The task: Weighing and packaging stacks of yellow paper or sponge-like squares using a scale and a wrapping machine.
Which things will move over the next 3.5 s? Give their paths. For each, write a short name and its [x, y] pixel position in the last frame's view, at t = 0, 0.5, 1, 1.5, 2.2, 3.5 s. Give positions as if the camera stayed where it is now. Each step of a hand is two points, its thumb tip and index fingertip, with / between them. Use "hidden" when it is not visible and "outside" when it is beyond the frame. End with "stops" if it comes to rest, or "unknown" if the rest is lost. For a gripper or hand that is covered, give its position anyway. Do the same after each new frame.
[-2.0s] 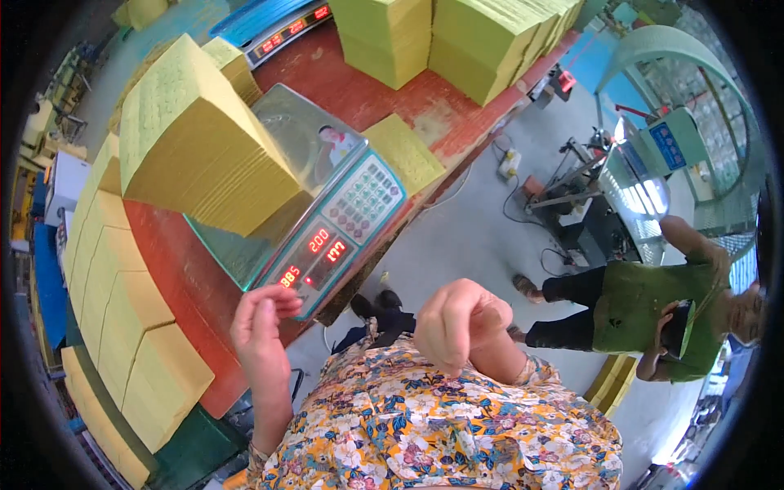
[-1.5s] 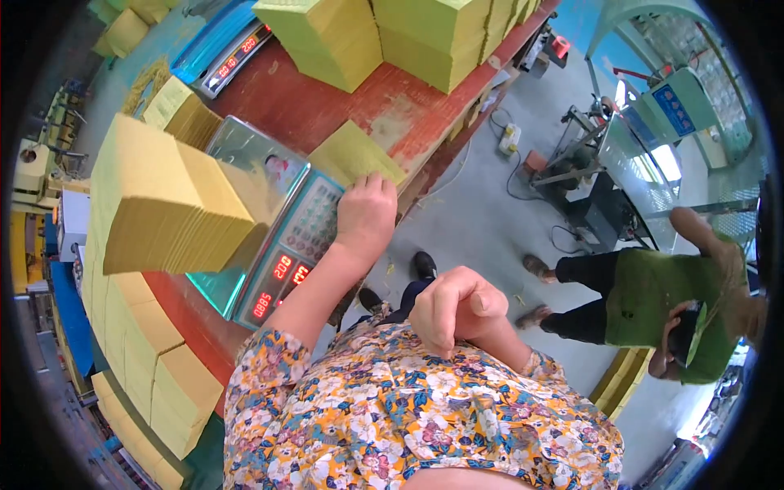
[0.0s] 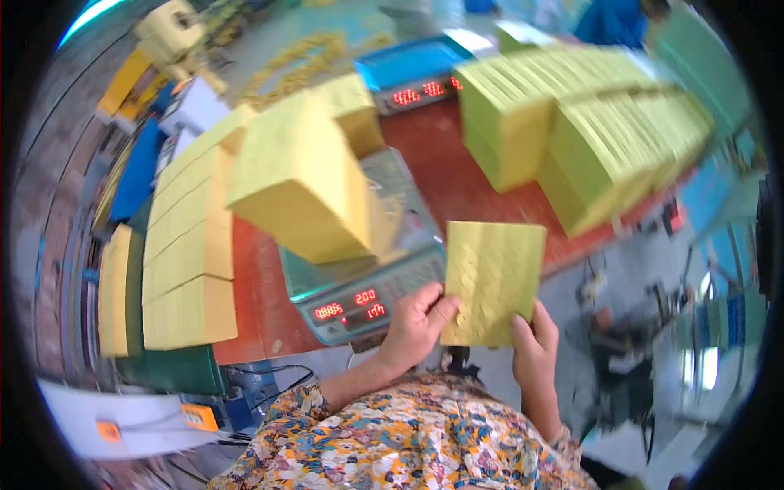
thin sheaf of yellow paper: [492, 282] [265, 116] [288, 126] [289, 133] [286, 133] hidden
left hand: [451, 302]/[455, 300] [214, 135]/[222, 154] [246, 140]/[245, 159] [243, 146]/[245, 163] [242, 144]/[245, 161] [230, 275]/[239, 277]
right hand: [512, 320]/[508, 301] [285, 125]/[297, 78] [306, 126]/[319, 102] [313, 127]/[316, 112] [310, 135]/[307, 119] [415, 277]/[405, 270]

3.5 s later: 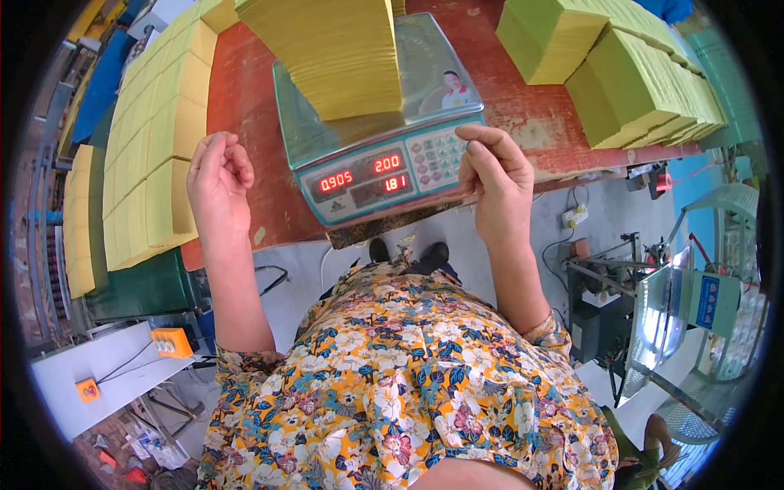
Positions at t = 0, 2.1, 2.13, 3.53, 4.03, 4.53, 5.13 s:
tall yellow paper stack: [333, 55] [575, 96] [579, 92] [586, 98] stops
short yellow paper stack: [219, 12] [219, 12] [219, 12] [219, 12] [219, 12] [243, 9] [255, 83]
left hand: [218, 136]/[229, 139] [581, 77]/[570, 84] [589, 78]/[574, 81] [173, 148]/[184, 140] [207, 28]/[207, 29] outside [255, 61]/[242, 47]
right hand: [473, 145]/[461, 135] [579, 150]/[556, 142] [586, 151]/[564, 142] [243, 210]/[237, 203] [274, 218]/[271, 191] [308, 230]/[315, 225] [260, 203]/[252, 197]

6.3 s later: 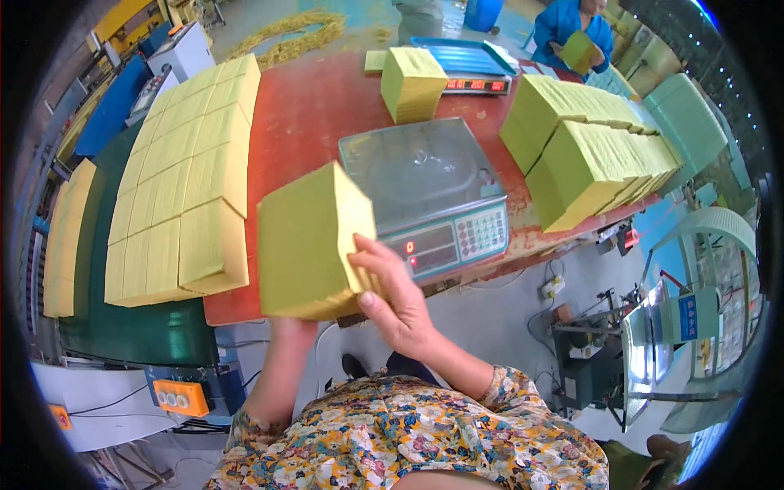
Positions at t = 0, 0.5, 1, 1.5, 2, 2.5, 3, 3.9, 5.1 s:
short yellow paper stack: [316, 243] [435, 133] [431, 144] [427, 153] stops
short yellow paper stack: [213, 247] [213, 247] [213, 247] [215, 251] [238, 255] [287, 288] [293, 298] [276, 311] [428, 102]
left hand: [279, 266]/[294, 251] [404, 154]/[418, 149] [336, 222]/[354, 213] [208, 228]/[184, 229] [246, 261]/[219, 230] [278, 332]/[276, 299] [278, 331]/[297, 316] [235, 334]/[242, 310] [415, 61]/[419, 76]
right hand: [360, 296]/[356, 258] [449, 151]/[450, 116] [451, 174]/[443, 142] [389, 265]/[374, 248] [316, 346]/[310, 332] [295, 262]/[296, 243] [307, 281]/[302, 259] [299, 276]/[306, 254] [457, 104]/[450, 97]

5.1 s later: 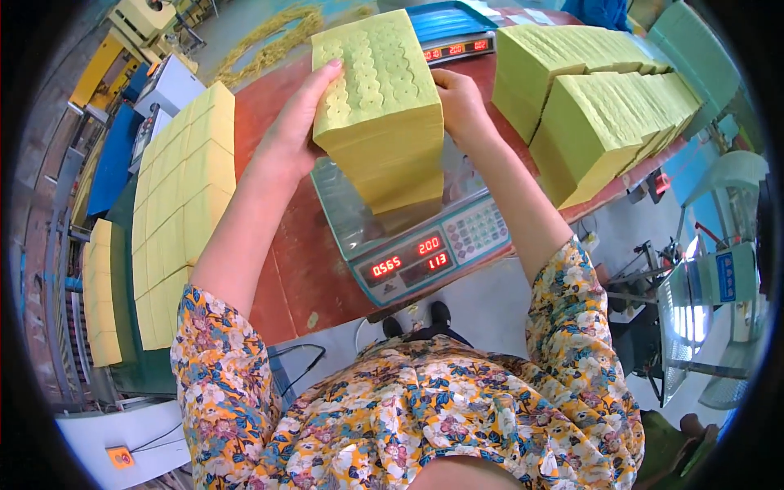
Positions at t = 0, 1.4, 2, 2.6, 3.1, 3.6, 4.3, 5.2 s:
short yellow paper stack: [398, 178] [395, 182] [401, 169] [401, 169] [401, 169] [384, 174] [443, 221] [511, 123]
short yellow paper stack: [377, 98] [373, 100] [388, 104] [388, 104] [388, 104] [366, 105] [431, 131] [473, 78]
left hand: [333, 66]/[355, 73] [331, 131]/[340, 120] [279, 331]/[291, 326] [280, 339]/[294, 333] [291, 268]/[311, 259] [315, 150]/[338, 129] [335, 85]/[380, 82] [439, 78]/[440, 76]
right hand: [418, 87]/[410, 80] [454, 110]/[429, 102] [438, 339]/[425, 330] [422, 352]/[410, 343] [445, 308]/[432, 298] [433, 164]/[430, 148] [496, 233]/[487, 223] [547, 152]/[512, 147]

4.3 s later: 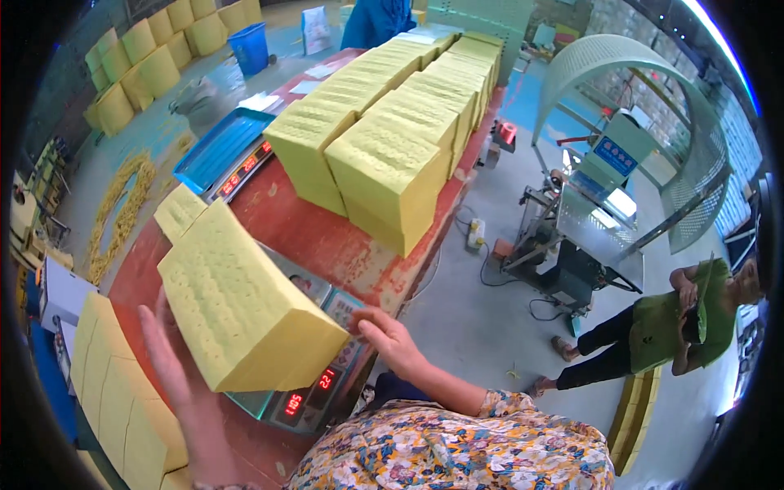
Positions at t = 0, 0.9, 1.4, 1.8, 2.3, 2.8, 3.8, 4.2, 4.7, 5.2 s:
short yellow paper stack: [300, 355] [313, 223] [302, 222] [311, 212] [302, 213] stops
short yellow paper stack: [235, 300] [252, 213] [254, 192] [273, 176] [279, 172] stops
short yellow paper stack: [153, 441] [153, 441] [153, 441] [153, 441] [153, 441] [161, 434] [244, 457] [276, 471] [201, 409] [221, 321]
left hand: [149, 309]/[180, 276] [220, 241]/[227, 229] [242, 196]/[258, 201] [266, 185]/[278, 191] [217, 303]/[189, 298] [155, 433]/[153, 432] [228, 464]/[207, 452] [252, 486]/[227, 475] [207, 418]/[203, 398] [227, 361]/[242, 341]
right hand: [360, 324]/[350, 316] [364, 222]/[336, 232] [340, 212]/[320, 214] [343, 261]/[338, 247] [318, 306]/[298, 302] [144, 441]/[134, 433] [274, 466]/[261, 464] [314, 470]/[300, 467] [243, 433]/[218, 409] [221, 317]/[211, 306]

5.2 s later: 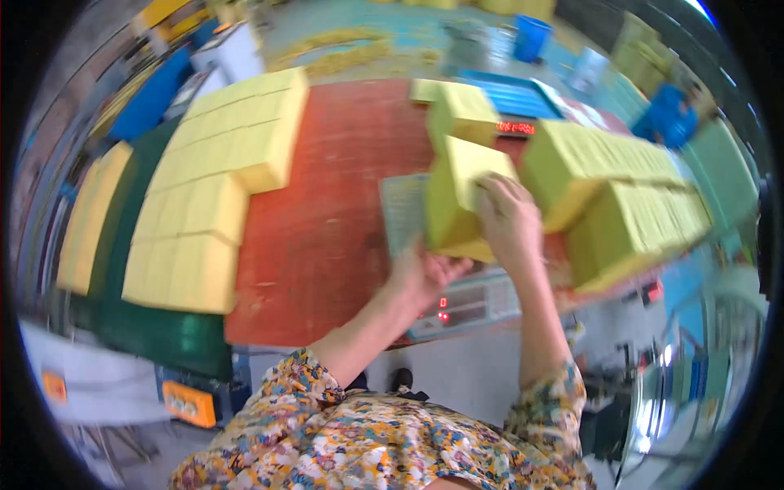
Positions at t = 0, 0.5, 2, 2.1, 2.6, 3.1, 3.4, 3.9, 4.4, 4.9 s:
short yellow paper stack: [468, 200] [468, 208] [468, 208] [468, 208] [468, 208] [468, 208] [468, 208] [468, 208] [464, 242] [464, 230]
short yellow paper stack: [261, 162] [264, 162] [316, 348] [315, 354] [317, 334] [473, 148] [477, 152] [470, 163] [469, 163] [467, 151]
left hand: [422, 227]/[446, 227] [272, 141]/[253, 134] [293, 362]/[299, 348] [297, 365]/[303, 350] [271, 344]/[291, 319] [456, 115]/[458, 124] [465, 124]/[463, 137] [461, 128]/[457, 141] [413, 144]/[431, 154] [426, 159]/[442, 158]
right hand: [486, 199]/[485, 184] [323, 193]/[317, 167] [328, 344]/[335, 308] [324, 351]/[333, 311] [374, 336]/[378, 308] [523, 163]/[504, 164] [520, 170]/[502, 177] [515, 172]/[497, 179] [522, 184]/[508, 175] [517, 176]/[497, 163]

